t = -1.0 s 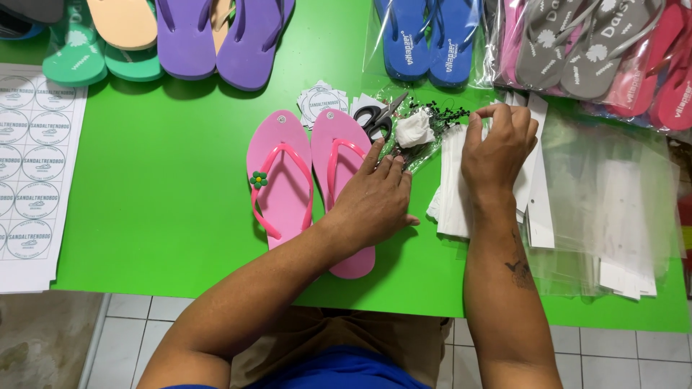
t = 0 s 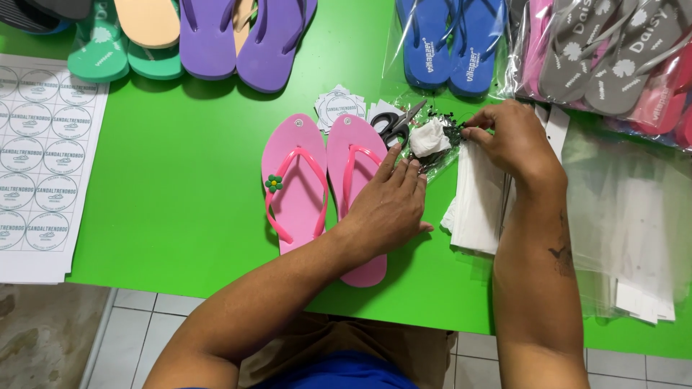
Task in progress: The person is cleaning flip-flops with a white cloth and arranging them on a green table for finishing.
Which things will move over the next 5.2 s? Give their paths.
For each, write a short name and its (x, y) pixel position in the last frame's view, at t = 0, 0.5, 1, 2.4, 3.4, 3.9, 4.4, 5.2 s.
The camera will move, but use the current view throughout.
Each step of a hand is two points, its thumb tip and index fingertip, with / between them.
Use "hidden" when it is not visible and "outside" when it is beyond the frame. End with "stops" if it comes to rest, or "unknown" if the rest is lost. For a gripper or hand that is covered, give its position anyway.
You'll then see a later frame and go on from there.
thin black tag fastener string: hidden (470, 124) (509, 94) (449, 131) (411, 138) (394, 148) (341, 188) (341, 185)
left hand: (435, 228)/(421, 179) (433, 225)/(422, 178) (432, 228)/(424, 174) (430, 152)/(429, 147) (409, 139)/(410, 128) (380, 139)/(366, 134) (324, 197)/(317, 190) (318, 186)/(312, 186)
right hand: (467, 135)/(465, 128) (475, 123)/(476, 119) (519, 86)/(523, 86) (463, 116)/(469, 96) (411, 138)/(420, 141) (404, 166)/(404, 167) (359, 192)/(357, 192) (362, 184)/(366, 181)

